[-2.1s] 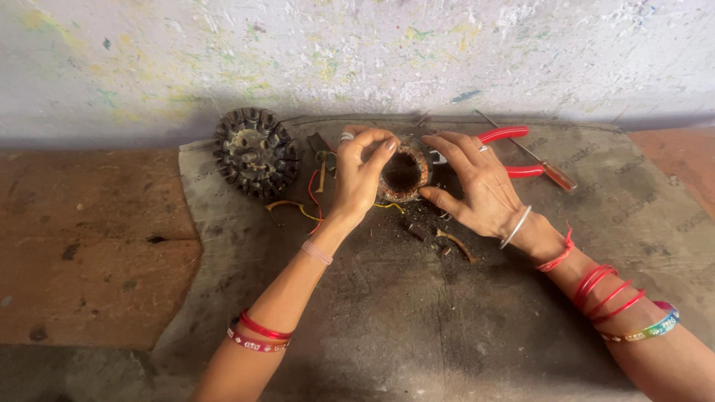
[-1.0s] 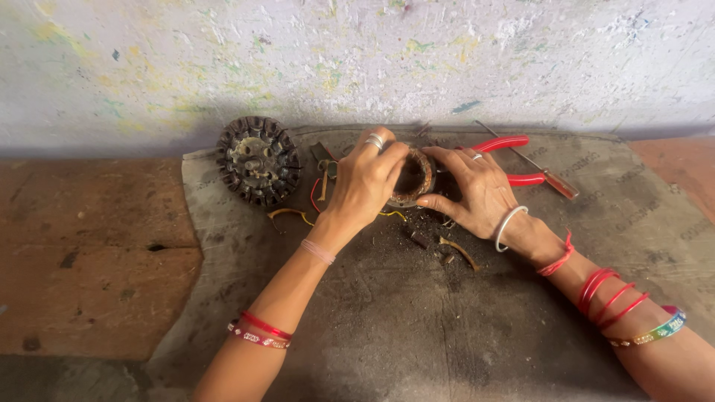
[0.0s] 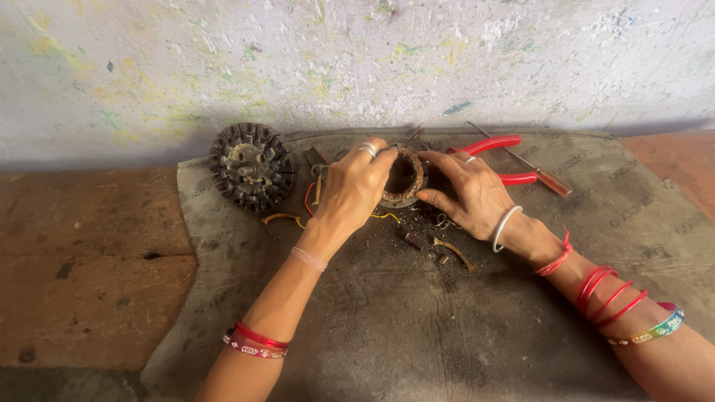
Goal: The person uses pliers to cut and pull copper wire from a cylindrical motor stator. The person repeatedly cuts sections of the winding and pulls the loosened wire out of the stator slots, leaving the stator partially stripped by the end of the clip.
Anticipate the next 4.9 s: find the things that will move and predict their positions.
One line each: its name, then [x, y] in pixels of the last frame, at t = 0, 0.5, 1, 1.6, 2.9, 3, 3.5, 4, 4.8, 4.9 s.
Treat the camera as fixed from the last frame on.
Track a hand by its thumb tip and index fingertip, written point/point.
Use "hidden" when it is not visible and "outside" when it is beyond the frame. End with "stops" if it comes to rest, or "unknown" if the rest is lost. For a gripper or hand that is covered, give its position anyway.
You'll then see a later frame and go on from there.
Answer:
left hand: [387, 164]/[392, 150] [395, 169]/[394, 145] [391, 162]/[386, 152] [390, 166]/[389, 161] [399, 166]/[396, 161] stops
right hand: [420, 196]/[422, 153] [420, 195]/[421, 151] [419, 195]/[419, 154] [418, 196]/[421, 151] [420, 210]/[417, 160] [420, 209]/[417, 163] [423, 196]/[423, 162] [472, 85]/[471, 33] [453, 74]/[467, 19] [444, 83]/[455, 45]

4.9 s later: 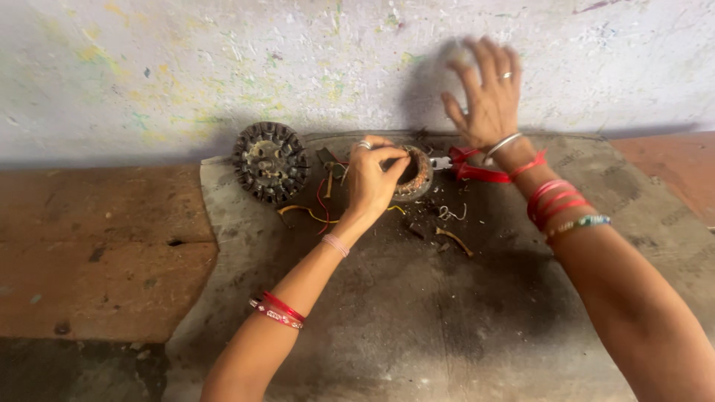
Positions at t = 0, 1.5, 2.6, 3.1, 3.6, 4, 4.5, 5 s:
copper-wound cylindrical motor stator: [407, 174] [399, 178] [399, 173] [390, 168] [391, 172] stops
left hand: [406, 162]/[404, 158] [388, 149]/[392, 151] [416, 177]/[400, 161] [397, 174]/[392, 145] [386, 177]/[395, 150] [393, 176]/[398, 151] [395, 169]/[403, 143] [402, 158]/[399, 154]
right hand: [443, 92]/[452, 58] [413, 141]/[408, 143] [408, 147]/[404, 144] [404, 155]/[405, 145] [412, 147]/[406, 145] [413, 145]/[405, 145] [449, 193]/[439, 154] [492, 171]/[487, 158]

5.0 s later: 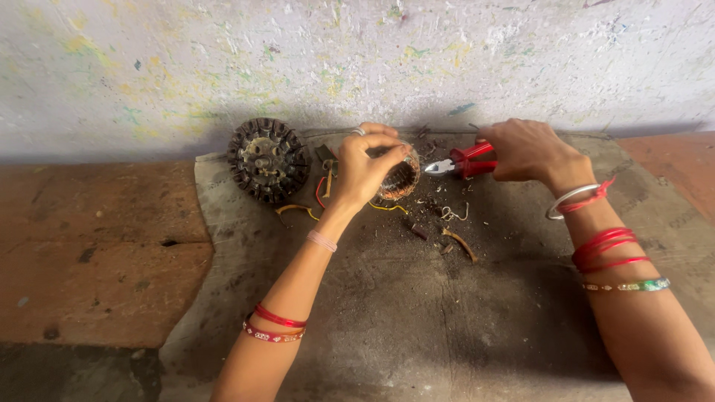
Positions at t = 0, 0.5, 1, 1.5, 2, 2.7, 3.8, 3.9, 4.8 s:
copper-wound cylindrical motor stator: [395, 172] [390, 165] [377, 153] [385, 160] [391, 161] [392, 164] [395, 166] [395, 167] [390, 160]
red-handled cutting pliers: [473, 163] [469, 131] [428, 127] [430, 132] [432, 134] [440, 136] [444, 150] [443, 151] [452, 141]
left hand: [405, 152]/[402, 148] [389, 141]/[387, 136] [364, 126]/[360, 120] [379, 134]/[379, 131] [392, 139]/[390, 136] [394, 140]/[393, 140] [397, 145]/[396, 142] [391, 138]/[391, 133] [371, 144]/[386, 127]
right hand: [499, 166]/[494, 152] [478, 131]/[490, 134] [455, 142]/[443, 101] [457, 151]/[441, 104] [458, 135]/[439, 105] [460, 138]/[447, 101] [470, 163]/[465, 140] [466, 162]/[464, 142] [470, 155]/[469, 129]

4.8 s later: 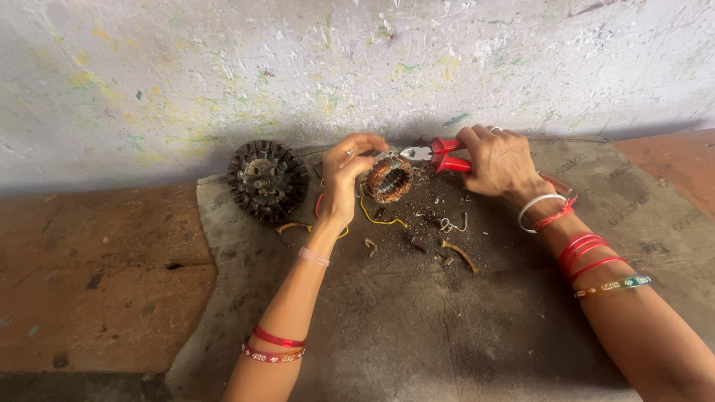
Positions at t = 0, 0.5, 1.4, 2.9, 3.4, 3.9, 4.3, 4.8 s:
copper-wound cylindrical motor stator: [388, 178] [385, 173] [398, 173] [396, 173] [400, 170] [397, 169] [397, 169] [380, 162]
red-handled cutting pliers: [449, 155] [447, 154] [444, 156] [442, 158] [515, 107] [465, 134] [462, 137] [453, 139]
left hand: [368, 162]/[383, 145] [385, 194]/[387, 139] [398, 193]/[386, 134] [401, 196]/[390, 138] [410, 195]/[390, 138] [405, 190]/[385, 138] [405, 192]/[385, 138] [399, 181]/[372, 136]
right hand: [468, 167]/[466, 142] [460, 161]/[465, 142] [464, 162]/[454, 149] [461, 146]/[449, 137] [486, 114]/[497, 90] [473, 142]/[452, 124] [471, 141]/[472, 133] [472, 147]/[462, 124]

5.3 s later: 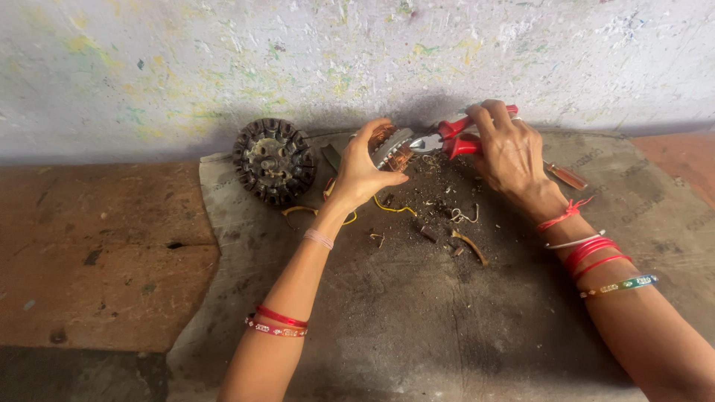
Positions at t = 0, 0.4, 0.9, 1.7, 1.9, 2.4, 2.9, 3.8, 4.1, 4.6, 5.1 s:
copper-wound cylindrical motor stator: [391, 150] [388, 150] [391, 148] [390, 146] [391, 151] [392, 156] [402, 156] [422, 165] stops
red-handled cutting pliers: [458, 138] [458, 140] [458, 141] [458, 138] [463, 143] [477, 134] [473, 156] [483, 147] stops
left hand: [408, 179]/[390, 122] [405, 178]/[390, 125] [408, 176]/[393, 120] [410, 172]/[389, 111] [377, 135]/[365, 119] [372, 128]/[366, 133] [392, 158]/[391, 126] [427, 183]/[419, 143] [426, 174]/[417, 139] [426, 177]/[419, 142] [425, 174]/[420, 167]
right hand: [484, 148]/[473, 111] [483, 150]/[468, 111] [482, 149]/[464, 110] [476, 151]/[472, 104] [476, 142]/[475, 122] [496, 135]/[495, 118] [502, 158]/[478, 121] [430, 160]/[424, 132] [428, 163]/[426, 126] [430, 161]/[425, 128] [447, 141]/[440, 137]

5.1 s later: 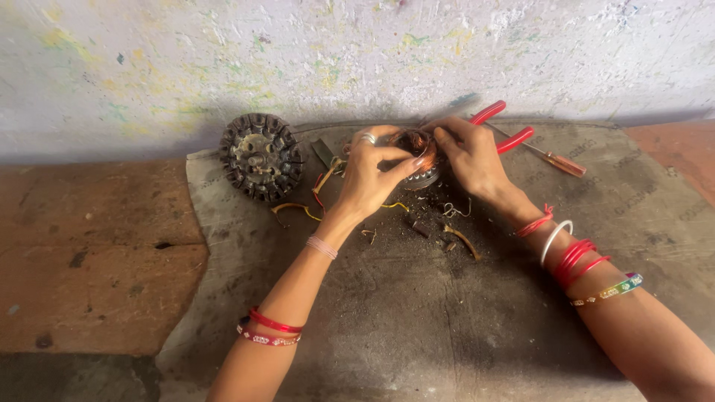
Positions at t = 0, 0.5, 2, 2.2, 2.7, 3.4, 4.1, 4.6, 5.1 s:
copper-wound cylindrical motor stator: [416, 157] [410, 161] [425, 165] [423, 163] [409, 158] [415, 156] [407, 165] [410, 168] [400, 164]
red-handled cutting pliers: [476, 136] [476, 136] [476, 136] [476, 136] [469, 153] [474, 145] stops
left hand: [417, 167]/[412, 160] [402, 143]/[408, 148] [441, 192]/[412, 121] [440, 188]/[418, 130] [428, 184]/[396, 118] [422, 190]/[408, 108] [407, 164]/[406, 134] [410, 171]/[414, 131] [400, 156]/[400, 133]
right hand: [438, 133]/[431, 128] [426, 143]/[423, 123] [438, 122]/[433, 132] [450, 114]/[443, 125] [480, 108]/[475, 123] [406, 169]/[416, 120] [408, 169]/[412, 134] [415, 173]/[412, 126] [415, 169]/[417, 110]

